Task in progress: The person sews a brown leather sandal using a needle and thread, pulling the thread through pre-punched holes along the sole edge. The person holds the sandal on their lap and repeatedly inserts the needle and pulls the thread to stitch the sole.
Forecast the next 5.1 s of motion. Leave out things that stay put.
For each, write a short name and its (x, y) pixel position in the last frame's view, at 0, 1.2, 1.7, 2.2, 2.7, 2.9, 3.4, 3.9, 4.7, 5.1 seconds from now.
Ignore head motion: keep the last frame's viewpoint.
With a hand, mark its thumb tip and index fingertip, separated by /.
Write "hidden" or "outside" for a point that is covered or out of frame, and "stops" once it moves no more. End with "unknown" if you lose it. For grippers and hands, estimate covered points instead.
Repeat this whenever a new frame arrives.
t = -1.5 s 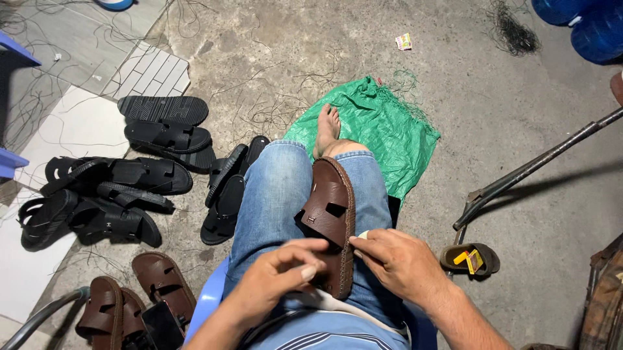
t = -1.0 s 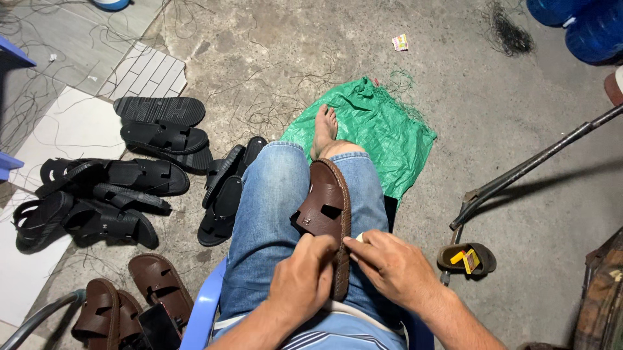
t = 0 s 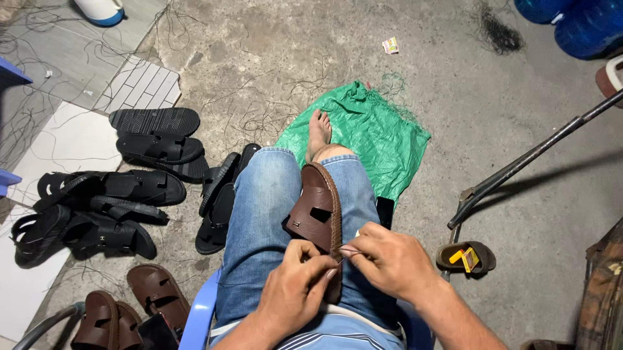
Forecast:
stitching awl with brass collar: (354, 253) (367, 251) (373, 253) hidden hidden hidden hidden hidden hidden (353, 259)
dark sewing thread: hidden (302, 275) hidden hidden hidden hidden hidden hidden hidden (324, 253)
left hand: (331, 272)/(333, 263) (296, 274)/(308, 255) (297, 264)/(313, 258) (318, 274)/(311, 249) (328, 260)/(322, 245) (330, 260)/(322, 249) (310, 263)/(312, 259) (311, 256)/(309, 250) (339, 258)/(340, 252) (327, 280)/(329, 275)
right hand: (345, 255)/(348, 251) (346, 253)/(344, 252) (352, 254)/(347, 244) (359, 259)/(337, 245) (358, 255)/(336, 242) (357, 258)/(336, 242) (341, 256)/(335, 242) (346, 253)/(333, 244) (372, 260)/(350, 230) (343, 259)/(347, 258)

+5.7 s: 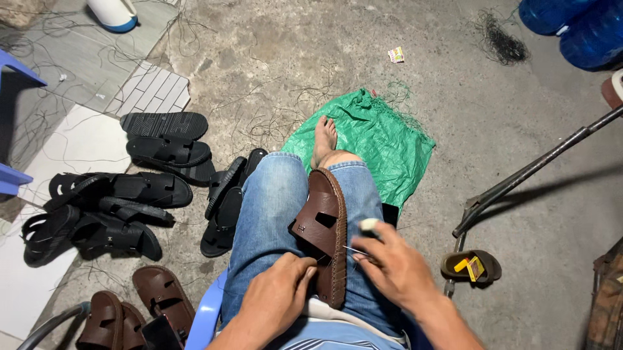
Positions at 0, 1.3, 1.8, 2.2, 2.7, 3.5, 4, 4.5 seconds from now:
left hand: (311, 275)/(314, 264) (270, 264)/(267, 245) (333, 264)/(326, 256) (338, 265)/(338, 253) (343, 264)/(342, 257) (316, 266)/(318, 262) (322, 276)/(340, 244) (346, 267)/(344, 247)
right hand: (359, 259)/(356, 237) (395, 267)/(378, 246) (364, 261)/(342, 248) (360, 265)/(346, 248) (357, 254)/(350, 245) (354, 263)/(342, 247) (358, 270)/(343, 248) (382, 268)/(358, 237)

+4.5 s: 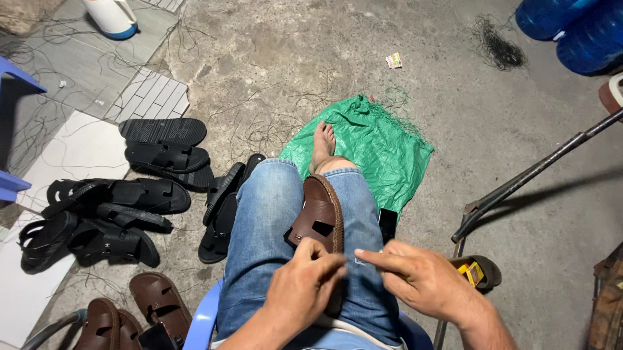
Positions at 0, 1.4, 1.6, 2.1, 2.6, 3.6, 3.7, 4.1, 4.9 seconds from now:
brown leather sandal: (319, 230) (316, 244) (317, 244) (314, 241) stops
stitching awl with brass collar: (360, 261) (369, 264) (369, 263) (369, 266) (376, 264) hidden hidden hidden hidden
dark sewing thread: hidden hidden (142, 347) (266, 298) (348, 265) hidden hidden hidden hidden
left hand: (345, 276)/(343, 256) (281, 321)/(287, 336) (200, 343)/(219, 318) (314, 279)/(308, 268) (300, 285)/(312, 276) (327, 274)/(323, 277) (329, 274)/(326, 278) (288, 295)/(290, 290) (318, 278)/(304, 278)
right hand: (381, 277)/(357, 246) (347, 261)/(346, 261) (347, 263)/(345, 262) (344, 268)/(343, 264) (353, 265)/(350, 257) (356, 284)/(336, 261) (347, 285)/(336, 259) (349, 279)/(336, 260) (355, 279)/(334, 261)

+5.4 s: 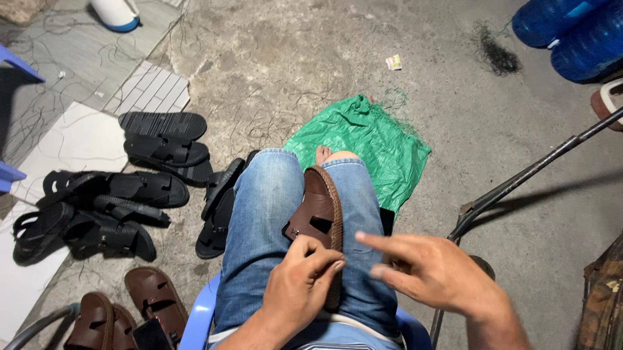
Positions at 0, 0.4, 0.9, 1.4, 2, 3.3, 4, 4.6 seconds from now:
stitching awl with brass collar: hidden (343, 255) (439, 224) (365, 253) (373, 272) hidden hidden hidden
left hand: (340, 265)/(341, 257) (329, 280)/(333, 271) (309, 276)/(301, 253) (308, 289)/(322, 272) (285, 276)/(300, 267) (331, 262)/(329, 268) (301, 287)/(303, 283) (313, 260)/(295, 258)
right hand: (378, 269)/(354, 240) (347, 259)/(346, 255) (437, 222)/(434, 204) (344, 253)/(344, 255) (353, 278)/(350, 274) (351, 267)/(338, 245) (350, 262)/(342, 246) (345, 263)/(335, 246)

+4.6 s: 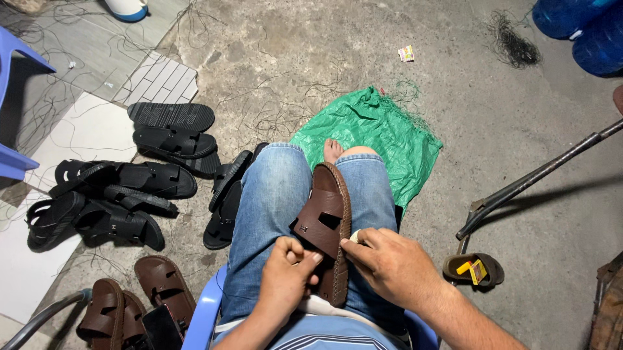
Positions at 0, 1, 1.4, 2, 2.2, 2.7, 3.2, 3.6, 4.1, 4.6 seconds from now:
stitching awl with brass collar: hidden (375, 264) (375, 258) (376, 251) (376, 247) (380, 245) (380, 248) (380, 247) (378, 254) hidden
dark sewing thread: hidden hidden hidden (316, 262) (313, 260) (176, 245) hidden hidden hidden hidden
left hand: (319, 257)/(301, 255) (336, 265)/(339, 260) (328, 283)/(330, 274) (303, 279)/(311, 272) (295, 281)/(307, 275) (159, 241)/(185, 262) (308, 285)/(303, 269) (287, 258)/(297, 270) (319, 262)/(330, 254) (203, 264)/(190, 266)
right hand: (352, 263)/(342, 245) (355, 263)/(357, 269) (422, 237)/(417, 238) (357, 249)/(355, 244) (355, 248)/(355, 248) (357, 246)/(356, 248) (357, 247)/(357, 249) (357, 247)/(355, 248) (353, 252)/(351, 250) (389, 254)/(368, 230)

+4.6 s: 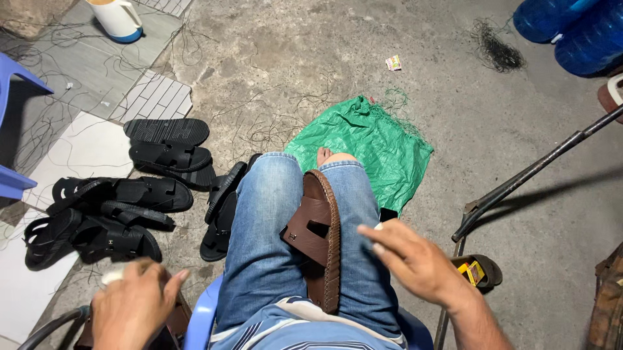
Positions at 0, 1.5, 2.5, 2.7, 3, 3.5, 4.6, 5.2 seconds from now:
stitching awl with brass collar: hidden hidden hidden hidden hidden (579, 203) (365, 253) hidden
left hand: (197, 269)/(186, 272) (286, 287)/(290, 287) (328, 269)/(317, 240) (336, 261)/(337, 255) (323, 266)/(323, 261) (316, 278)/(315, 264) (312, 267)/(319, 272) (229, 266)/(232, 249)
right hand: (378, 252)/(358, 230) (353, 258)/(333, 245) (384, 265)/(354, 239) (375, 267)/(350, 233) (342, 257)/(353, 257) (546, 183)/(555, 175) (344, 253)/(343, 254) (387, 257)/(370, 235)

